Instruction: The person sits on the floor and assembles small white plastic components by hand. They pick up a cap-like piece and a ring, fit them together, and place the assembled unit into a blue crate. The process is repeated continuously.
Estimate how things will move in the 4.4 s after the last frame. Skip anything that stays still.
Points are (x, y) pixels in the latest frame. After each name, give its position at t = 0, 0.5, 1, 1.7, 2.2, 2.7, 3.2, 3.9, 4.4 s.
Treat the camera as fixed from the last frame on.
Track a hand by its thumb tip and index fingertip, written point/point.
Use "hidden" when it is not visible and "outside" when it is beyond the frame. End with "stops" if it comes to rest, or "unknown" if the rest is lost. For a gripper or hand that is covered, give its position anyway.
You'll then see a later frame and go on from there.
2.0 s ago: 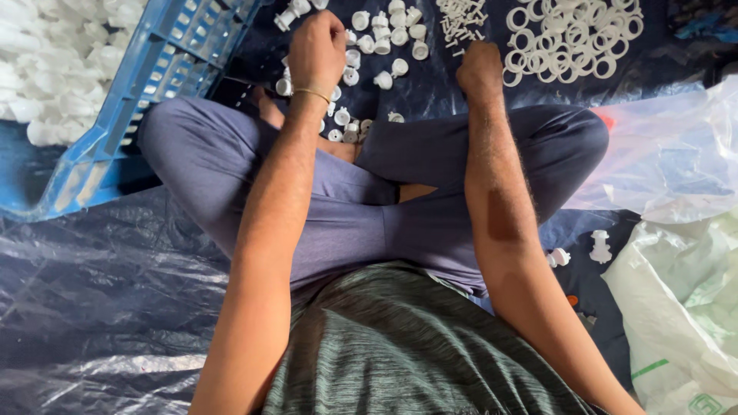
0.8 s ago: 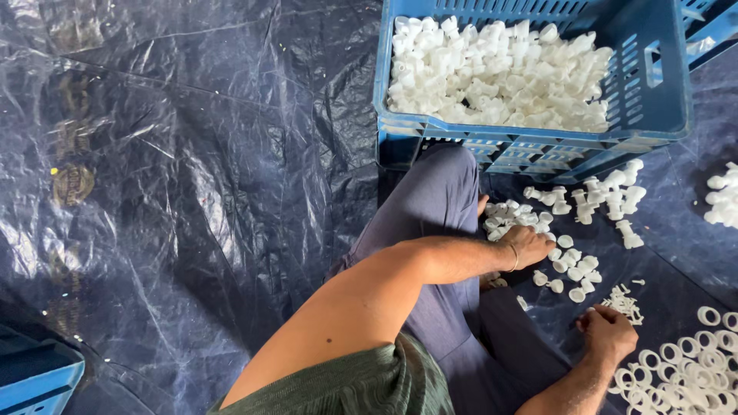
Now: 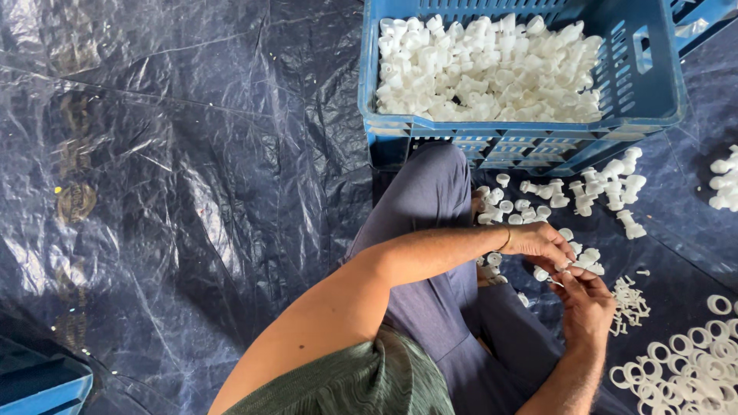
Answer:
white plastic cap: hidden hidden hidden hidden hidden hidden (550, 245) (541, 232) (535, 268)
left hand: (570, 265)/(577, 263) (568, 270)/(577, 264) (568, 274)/(577, 272) (567, 273)/(578, 263) (573, 252)/(570, 245) (545, 231)/(538, 237) (550, 242)/(564, 238) (548, 233)/(548, 228) (539, 264)/(541, 266)
right hand: (570, 274)/(572, 269) (572, 276)/(572, 271) (565, 273)/(575, 271) (563, 265)/(576, 264) (575, 294)/(583, 294) unknown

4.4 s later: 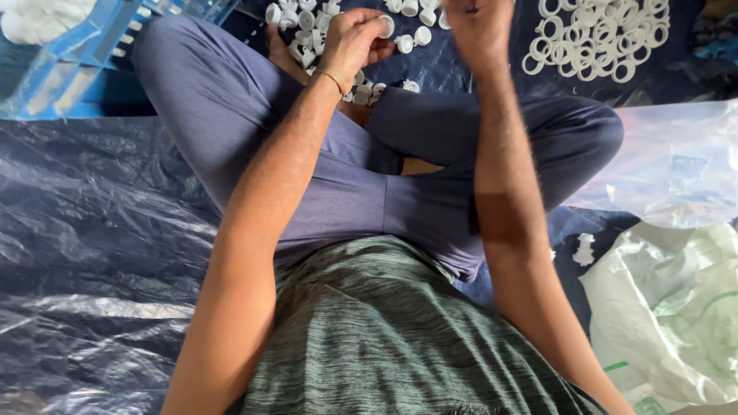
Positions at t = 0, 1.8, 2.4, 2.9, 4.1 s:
white plastic cap: hidden hidden outside (394, 11) hidden
left hand: (384, 19)/(389, 18) (347, 4)/outside outside (393, 20)/outside (347, 2)/(347, 1)

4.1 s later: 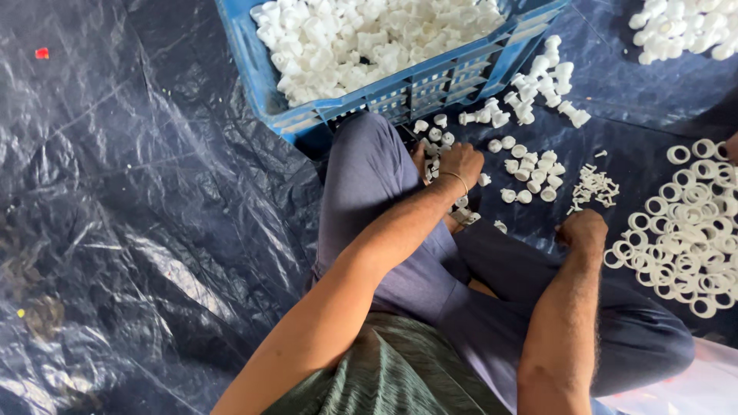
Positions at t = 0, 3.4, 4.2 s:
left hand: (475, 159)/(475, 159) (476, 174)/(474, 172) (519, 191)/(523, 181)
right hand: (553, 227)/(568, 223) (578, 213)/(590, 214) (563, 191)/(566, 191)

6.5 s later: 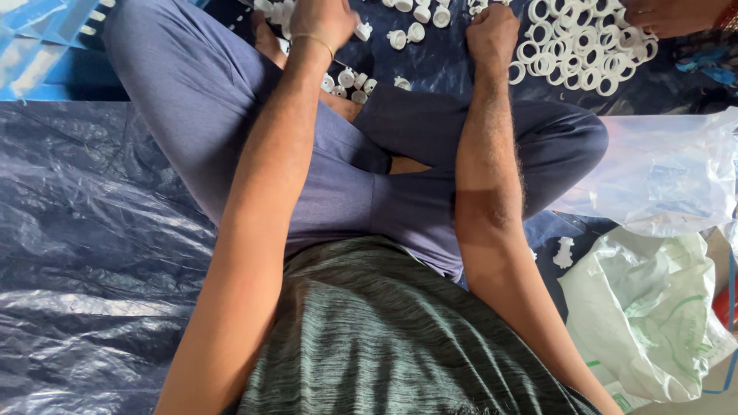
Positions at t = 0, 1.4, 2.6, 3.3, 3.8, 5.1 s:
white plastic cap: hidden hidden hidden (390, 29) (415, 3) hidden
left hand: (357, 31)/(346, 1) (387, 5)/(388, 2) (352, 67)/(341, 44) (384, 23)/(377, 19) (410, 4)/outside (370, 82)/(371, 67)
right hand: (477, 15)/(476, 12) (392, 19)/(396, 5) (482, 9)/outside (468, 9)/(468, 13) (429, 15)/(428, 13) unknown

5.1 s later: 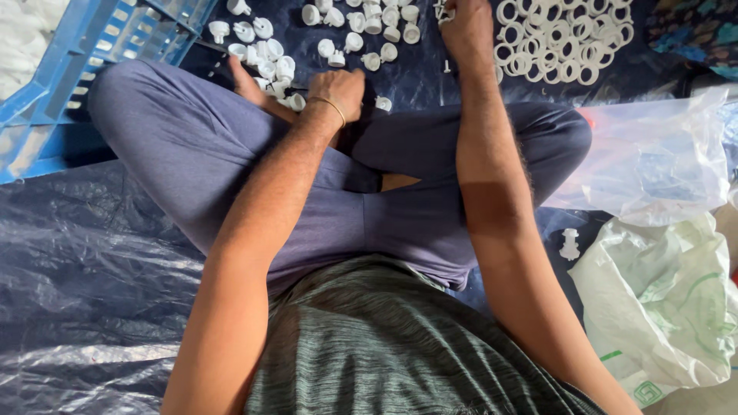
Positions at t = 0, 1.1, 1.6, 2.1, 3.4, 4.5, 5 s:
white plastic cap: hidden (377, 88) (380, 34) (382, 25) (360, 37) hidden hidden
left hand: (353, 103)/(351, 88) (374, 80)/(375, 78) (390, 43)/(380, 32) (388, 33)/(384, 15) (365, 39)/(356, 11) (352, 89)/(354, 80) (370, 59)/(370, 55)

